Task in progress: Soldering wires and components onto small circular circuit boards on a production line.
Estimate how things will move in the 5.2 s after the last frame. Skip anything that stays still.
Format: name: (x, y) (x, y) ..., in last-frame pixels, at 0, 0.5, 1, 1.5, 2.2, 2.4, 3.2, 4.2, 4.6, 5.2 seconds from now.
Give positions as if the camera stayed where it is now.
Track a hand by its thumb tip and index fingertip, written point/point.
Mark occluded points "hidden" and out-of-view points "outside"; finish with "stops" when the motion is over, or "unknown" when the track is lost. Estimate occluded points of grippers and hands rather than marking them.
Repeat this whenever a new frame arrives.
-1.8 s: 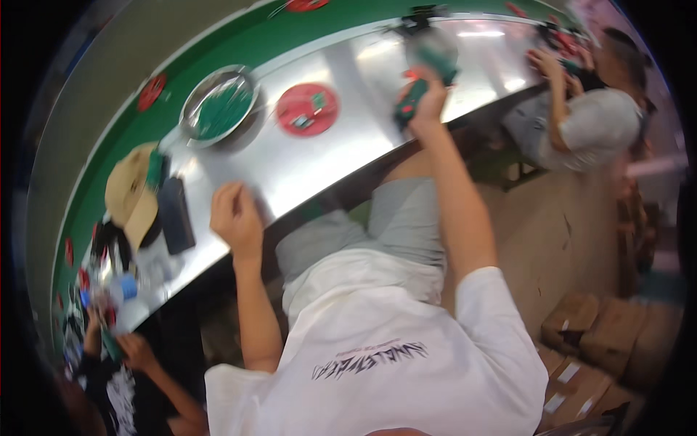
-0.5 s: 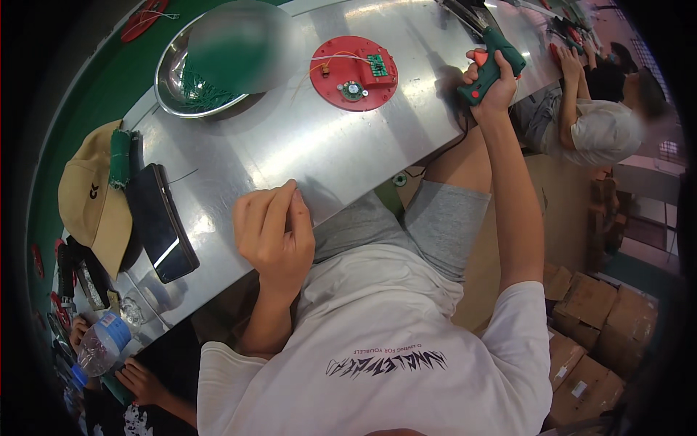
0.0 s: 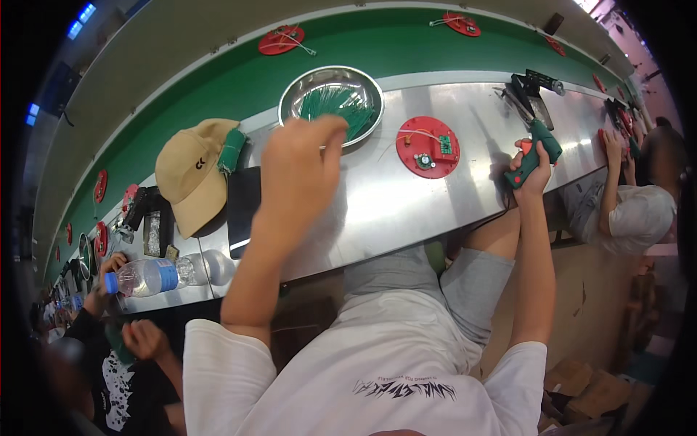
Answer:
green soldering gun: (538, 145) (534, 140) (533, 138) (524, 163) (505, 200) (504, 201) (514, 195) (510, 200) (522, 194) (559, 163)
thin green wire: hidden hidden hidden (425, 130) (432, 143) stops
left hand: (341, 138)/(345, 128) (351, 96)/(351, 93) (353, 96)/(346, 97) (419, 133)/(418, 127) (425, 151)/(428, 144) stops
right hand: (539, 142)/(522, 141) (534, 137)/(517, 137) (532, 137)/(516, 138) (515, 168)/(510, 150) (494, 216)/(492, 196) (493, 216)/(491, 196) (503, 209)/(499, 185) (499, 214)/(496, 191) (512, 205)/(505, 186) (556, 168)/(536, 157)

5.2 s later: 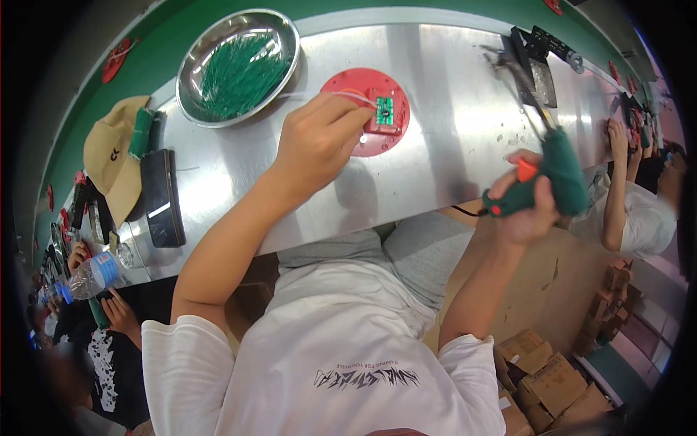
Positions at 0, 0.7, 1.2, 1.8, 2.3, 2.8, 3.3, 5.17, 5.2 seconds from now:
green soldering gun: (555, 172) (533, 165) (535, 173) (529, 143) (534, 139) (537, 139) (530, 135) (443, 208) (443, 206)
red disc with circuit board: (365, 111) outside outside stops
red disc with circuit board: outside outside outside (384, 123) (337, 149) (303, 158) stops
thin green wire: hidden hidden hidden hidden hidden hidden (253, 27) (312, 158) (312, 158)
left hand: (359, 122)/(368, 114) outside outside (365, 99)/(399, 67) (323, 135)/(341, 88) (266, 63)/(277, 53) (249, 35)/(248, 34) (307, 170)/(305, 164) (307, 171)/(305, 164)
right hand: (550, 180)/(526, 152) (532, 166)/(515, 148) (529, 171)/(515, 154) (526, 137)/(509, 130) (530, 130)/(512, 126) (532, 131)/(513, 128) (529, 131)/(507, 125) (422, 234)/(416, 200) (423, 233)/(416, 199)

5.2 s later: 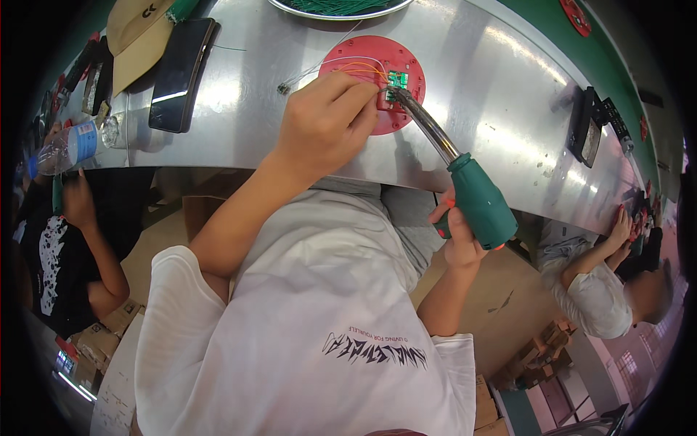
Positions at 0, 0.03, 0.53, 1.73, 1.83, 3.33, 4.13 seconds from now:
green soldering gun: (478, 196) (479, 195) (481, 204) (550, 178) (546, 165) (534, 197) (539, 191)
left hand: (368, 99)/(373, 91) (368, 99)/(373, 92) (369, 98)/(372, 89) (367, 101)/(374, 95) (365, 101)/(373, 94) outside outside
right hand: (451, 211)/(455, 177) (452, 210)/(455, 177) (454, 217)/(463, 178) (538, 182)/(522, 153) (540, 171)/(519, 148) (532, 198)/(522, 173) (538, 189)/(527, 166)

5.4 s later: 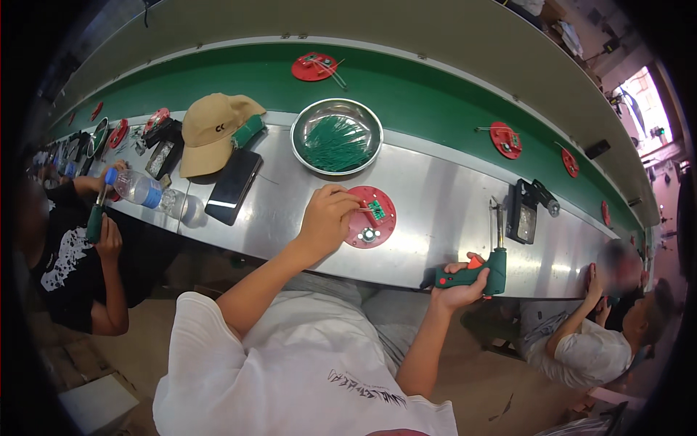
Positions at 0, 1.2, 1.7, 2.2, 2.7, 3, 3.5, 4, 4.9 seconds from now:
green soldering gun: (490, 272) (491, 272) (488, 286) (440, 281) (441, 272) (444, 269) (458, 272) (456, 275) (447, 276)
thin green wire: hidden (351, 124) (348, 190) (362, 219) (365, 215) (364, 217) (365, 213) (367, 214) (372, 214)
left hand: (348, 211)/(358, 205) (350, 127)/(346, 126) (343, 190)/(348, 186) (354, 225)/(356, 219) (355, 223)/(357, 219) (354, 226)/(356, 220) (352, 222)/(357, 214) (357, 227)/(366, 214) (364, 226)/(368, 213)
right hand: (490, 271)/(473, 256) (492, 273)/(477, 258) (481, 292)/(468, 273) (422, 295)/(428, 271) (424, 286)/(425, 265) (431, 284)/(430, 264) (442, 284)/(441, 259) (439, 286)/(439, 259) (426, 288)/(428, 271)

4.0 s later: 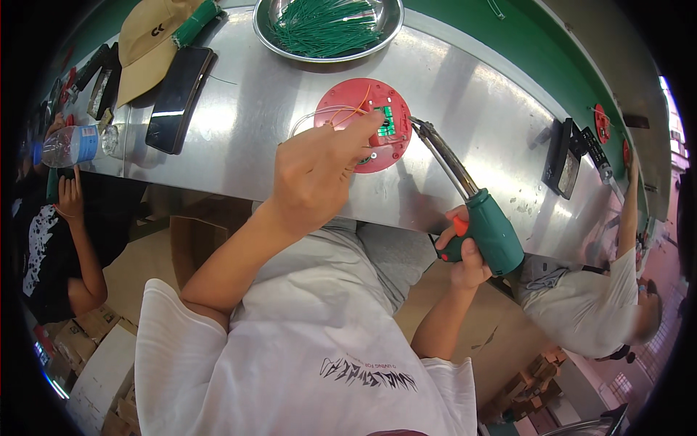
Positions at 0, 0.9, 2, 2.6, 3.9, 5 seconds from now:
green soldering gun: (490, 229) (477, 226) (475, 225) (489, 226) (521, 239) (538, 229)
red disc with circuit board: (363, 125) (566, 45) stops
red disc with circuit board: outside outside outside outside (557, 52) (353, 110)
left hand: (358, 145)/(374, 128) (368, 140)/(376, 122) (367, 138)/(376, 124) (368, 141)/(376, 127) (543, 44)/(551, 33) (327, 111)/(351, 96)
right hand: (467, 241)/(468, 198) (447, 238)/(452, 213) (447, 235)/(453, 211) (466, 237)/(465, 204) (517, 235)/(513, 216) (540, 228)/(526, 208)

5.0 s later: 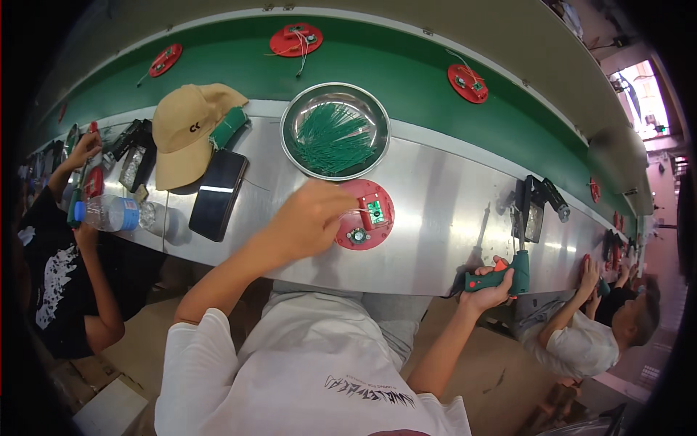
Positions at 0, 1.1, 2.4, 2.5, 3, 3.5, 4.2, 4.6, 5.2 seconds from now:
green soldering gun: (514, 272) (513, 269) (441, 268) (444, 265) (462, 269) (447, 272) (511, 289) (534, 274) (508, 267)
red disc with circuit board: (360, 215) (359, 211) (359, 211) (359, 211) (359, 211) (359, 211) (359, 211) (359, 211) (376, 227)
thin green wire: hidden (343, 94) (364, 212) (364, 212) (365, 210) (368, 212) (368, 212) (365, 212) hidden
left hand: (339, 212)/(356, 200) (335, 99)/(335, 94) (357, 218)/(357, 216) (358, 218)/(357, 216) (360, 216)/(359, 214) (358, 221)/(359, 219) (360, 221)/(360, 220) (358, 220)/(358, 218) (381, 242)/(373, 211)
right hand: (515, 271)/(501, 258) (513, 268)/(498, 257) (427, 281)/(426, 264) (428, 281)/(428, 260) (442, 283)/(444, 260) (431, 287)/(434, 261) (494, 304)/(491, 268) (521, 285)/(508, 257) (507, 269)/(496, 255)

